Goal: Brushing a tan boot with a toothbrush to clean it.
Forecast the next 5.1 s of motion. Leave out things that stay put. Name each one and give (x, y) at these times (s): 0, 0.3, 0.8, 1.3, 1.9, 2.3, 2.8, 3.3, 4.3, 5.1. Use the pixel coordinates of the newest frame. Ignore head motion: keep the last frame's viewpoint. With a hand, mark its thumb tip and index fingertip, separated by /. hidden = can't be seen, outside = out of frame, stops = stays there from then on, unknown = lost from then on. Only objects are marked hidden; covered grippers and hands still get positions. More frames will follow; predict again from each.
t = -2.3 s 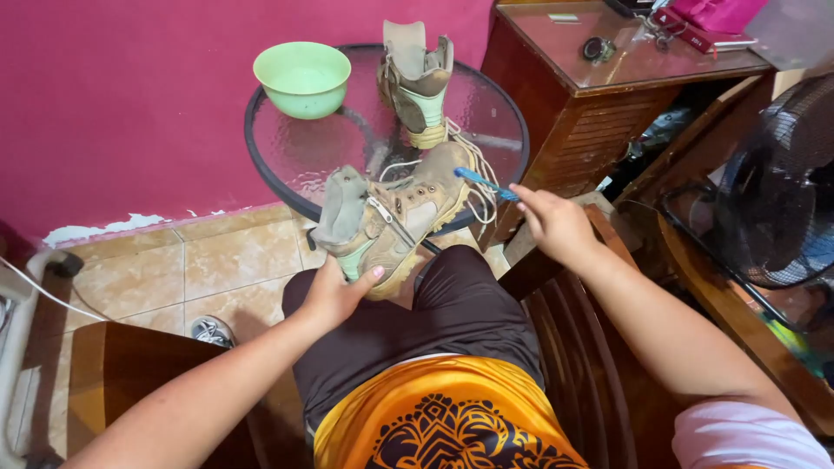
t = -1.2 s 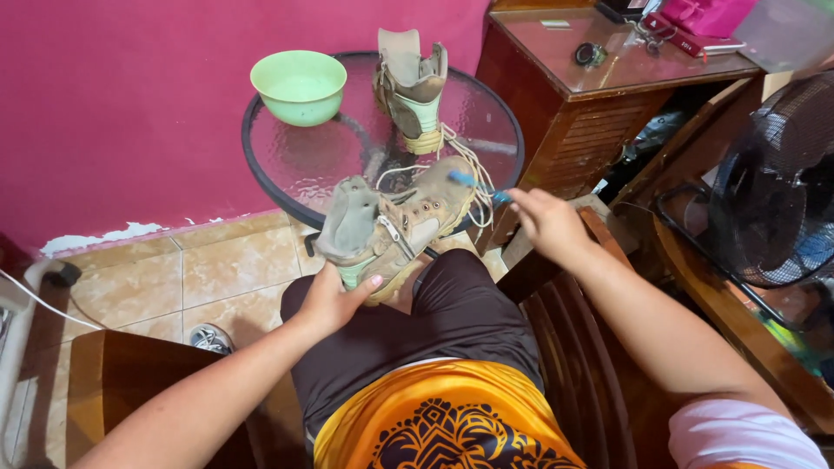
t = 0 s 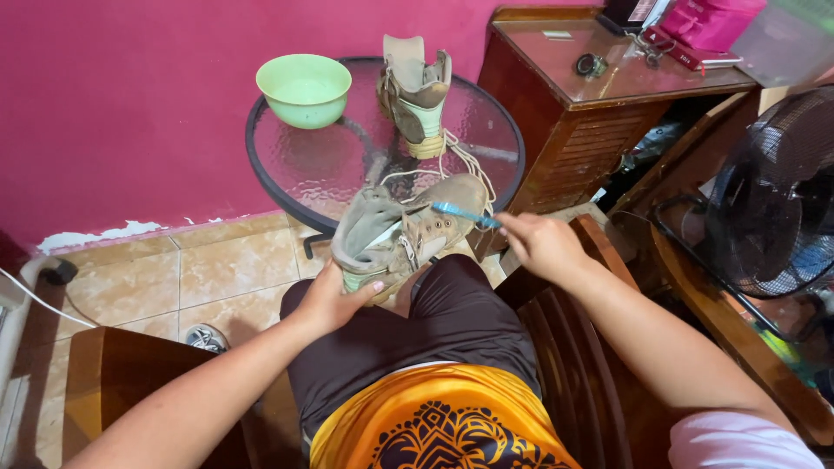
blue toothbrush: (467, 215) (474, 211) (510, 170) (468, 210) (474, 199) (473, 208) (498, 187) (491, 203) (535, 165) (466, 227)
left hand: (391, 280)/(359, 245) (392, 280)/(361, 244) (391, 281)/(360, 244) (392, 281)/(361, 242) (390, 282)/(361, 244) (389, 282)/(359, 246) (392, 282)/(361, 247) (401, 274)/(369, 248) (386, 277)/(367, 251) (355, 239)/(323, 214)
right hand: (504, 234)/(497, 223) (512, 226)/(504, 215) (534, 199)/(532, 186) (504, 229)/(505, 221) (521, 227)/(502, 211) (522, 230)/(498, 214) (526, 212)/(518, 194) (525, 220)/(519, 208) (544, 193)/(535, 208) (486, 271)/(457, 245)

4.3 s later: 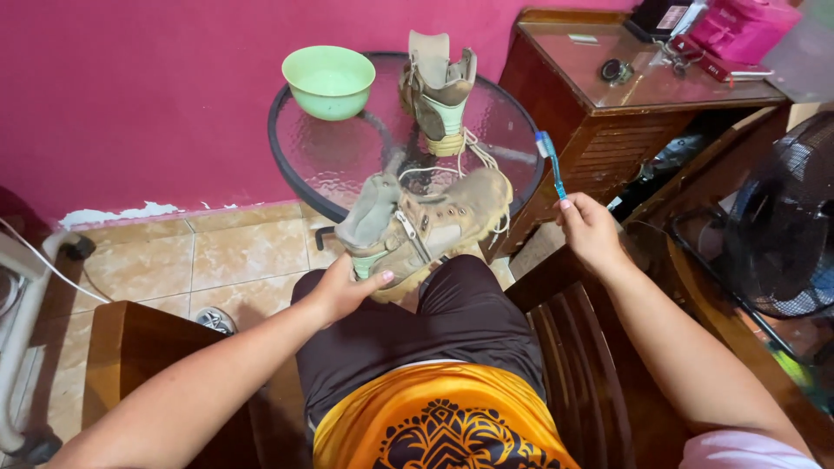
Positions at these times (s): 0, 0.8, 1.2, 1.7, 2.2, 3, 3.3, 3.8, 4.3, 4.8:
tan boot: (421, 231) (418, 237) (442, 202) (404, 192) (418, 190) (408, 185) (408, 193) (408, 188) (406, 190) (416, 194)
blue toothbrush: (555, 169) (483, 227) (495, 224) (415, 223) (419, 255) (458, 211) (464, 210) (438, 240) (460, 218) (488, 188)
left hand: (401, 271)/(382, 245) (374, 232)/(343, 205) (456, 316)/(428, 243) (398, 263)/(377, 223) (387, 253)/(376, 222) (366, 241)/(360, 217) (382, 255)/(353, 226) (357, 236)/(348, 230) (373, 245)/(359, 229) (379, 252)/(364, 232)
right hand: (563, 198)/(553, 213) (500, 272)/(473, 245) (461, 248)/(474, 225) (433, 255)/(423, 229) (463, 276)/(448, 260) (487, 240)/(475, 222) (496, 236)/(485, 219) (471, 261)/(458, 242) (488, 243)/(476, 224) (518, 225)/(500, 200)

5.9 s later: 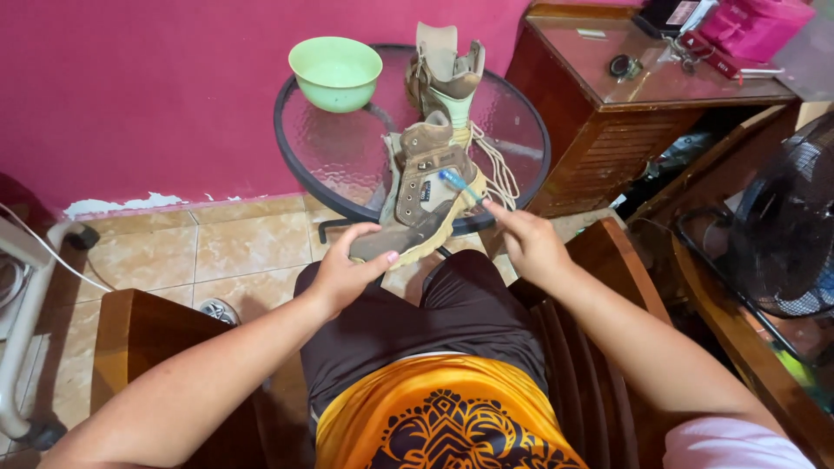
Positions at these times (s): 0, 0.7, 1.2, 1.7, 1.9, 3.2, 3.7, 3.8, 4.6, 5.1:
blue toothbrush: (465, 189) (465, 182) (481, 173) (459, 183) (500, 152) (476, 200) (446, 228) (449, 239) (440, 249) (487, 197)
left hand: (401, 257)/(382, 228) (403, 263)/(384, 232) (404, 269)/(388, 234) (411, 276)/(395, 237) (410, 274)/(395, 238) (392, 257)/(385, 230) (394, 260)/(387, 232) (394, 263)/(385, 233) (399, 266)/(386, 231) (402, 264)/(388, 231)
right hand: (505, 230)/(484, 206) (518, 221)/(491, 198) (514, 213)/(494, 190) (506, 213)/(487, 196) (523, 197)/(511, 173) (520, 235)/(500, 218) (505, 258)/(475, 242) (510, 257)/(478, 247) (497, 265)/(469, 254) (519, 225)/(505, 205)

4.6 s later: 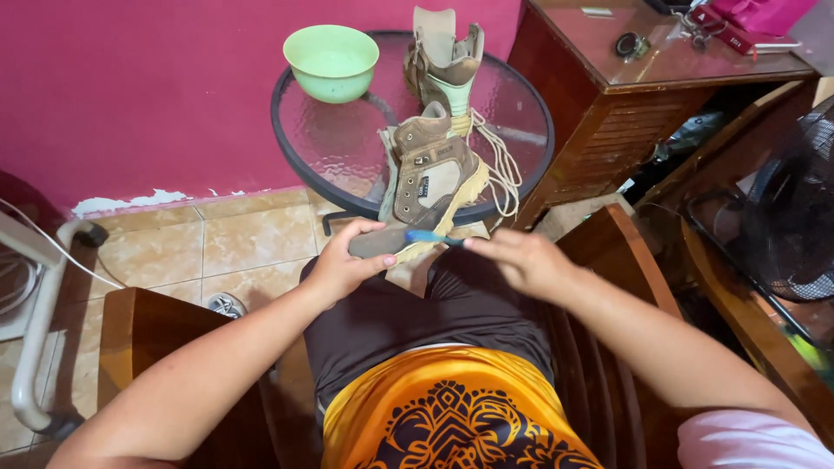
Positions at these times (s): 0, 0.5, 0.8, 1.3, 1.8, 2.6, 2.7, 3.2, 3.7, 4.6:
blue toothbrush: (440, 240) (488, 186) (462, 222) (498, 178) (484, 188) (489, 187) (469, 214) (482, 204) (495, 185) (476, 197)
right hand: (499, 255)/(469, 244) (521, 213)/(506, 194) (499, 238)/(483, 227) (521, 209)/(512, 199) (509, 219)/(501, 206) (513, 219)/(506, 205) (501, 235)/(491, 222) (514, 220)/(503, 208) (521, 214)/(511, 200) (517, 229)/(505, 210)

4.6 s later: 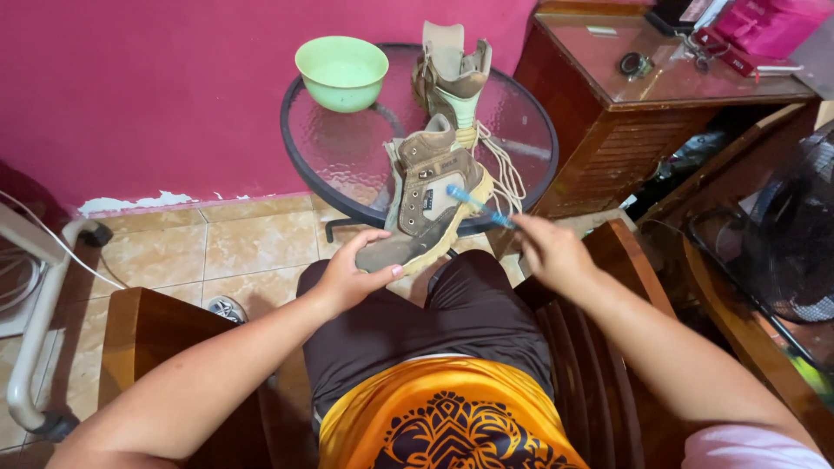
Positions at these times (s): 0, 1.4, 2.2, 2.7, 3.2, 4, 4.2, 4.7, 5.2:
blue toothbrush: (481, 207) (491, 201) (506, 187) (500, 196) (452, 231) (424, 267) (443, 252) (424, 283) (431, 269)
left hand: (403, 268)/(390, 232) (407, 269)/(392, 231) (404, 267)/(390, 234) (397, 261)/(387, 233) (405, 265)/(389, 233) (422, 288)/(400, 237) (424, 293)/(402, 240) (425, 299)/(403, 241) (424, 300)/(403, 243)
right hand: (521, 239)/(509, 220) (522, 229)/(517, 216) (533, 215)/(527, 202) (528, 225)/(523, 211) (502, 264)/(482, 246) (483, 299)/(468, 291) (495, 284)/(481, 273) (486, 301)/(468, 292) (491, 299)/(474, 290)

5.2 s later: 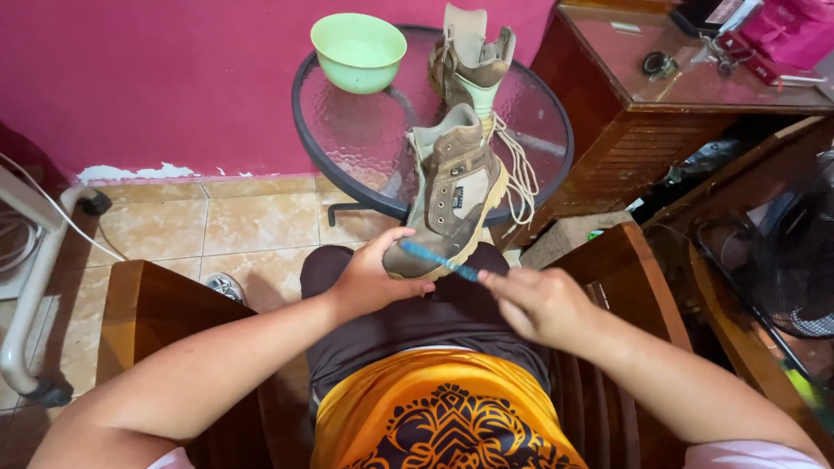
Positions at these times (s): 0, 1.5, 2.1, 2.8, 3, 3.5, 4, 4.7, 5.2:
blue toothbrush: (442, 261) (442, 274) (468, 243) (468, 221) (466, 223) (465, 218) (508, 182) (517, 179) (502, 187)
left hand: (432, 292)/(413, 232) (432, 290)/(413, 231) (429, 281)/(409, 229) (427, 278)/(410, 229) (429, 275)/(412, 226) (430, 282)/(413, 230) (419, 273)/(405, 230) stops
right hand: (501, 295)/(485, 285) (501, 303)/(484, 293) (527, 265)/(510, 256) (524, 248)/(505, 238) (519, 257)/(501, 243) (525, 244)/(499, 229) (538, 219)/(528, 203) (547, 218)/(537, 202) (535, 226)/(526, 212)

